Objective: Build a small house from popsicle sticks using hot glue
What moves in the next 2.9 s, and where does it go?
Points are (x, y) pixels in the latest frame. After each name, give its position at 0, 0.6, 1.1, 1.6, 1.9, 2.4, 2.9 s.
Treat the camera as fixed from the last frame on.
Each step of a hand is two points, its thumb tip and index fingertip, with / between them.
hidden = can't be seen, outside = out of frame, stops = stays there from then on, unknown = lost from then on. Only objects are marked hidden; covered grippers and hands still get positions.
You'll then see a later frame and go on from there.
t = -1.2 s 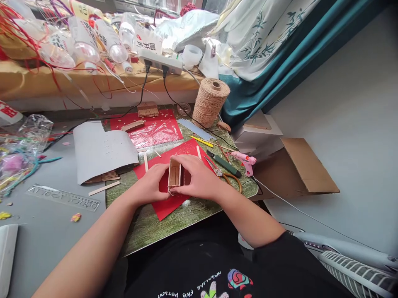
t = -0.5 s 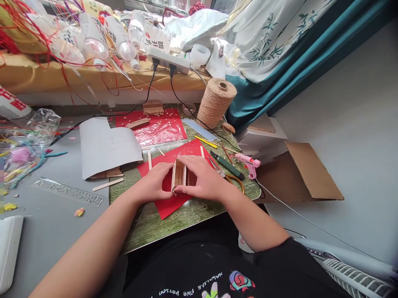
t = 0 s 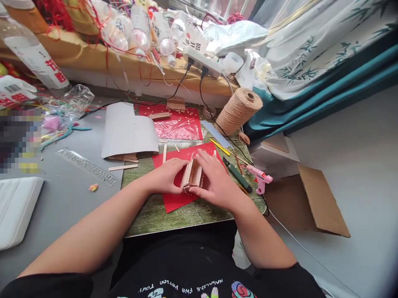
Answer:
popsicle stick house frame: (193, 175) (184, 179) (191, 178) stops
left hand: (183, 189)/(192, 165) (180, 189)/(182, 176) (181, 190)/(189, 167) (182, 190)/(188, 166) (182, 190)/(189, 168) (183, 192)/(190, 162) (182, 192)/(191, 161)
right hand: (190, 189)/(194, 154) (176, 173)/(178, 154) (198, 167)/(191, 164) (195, 191)/(188, 180) (194, 192)/(186, 178) (196, 197)/(200, 166) (192, 198)/(202, 164)

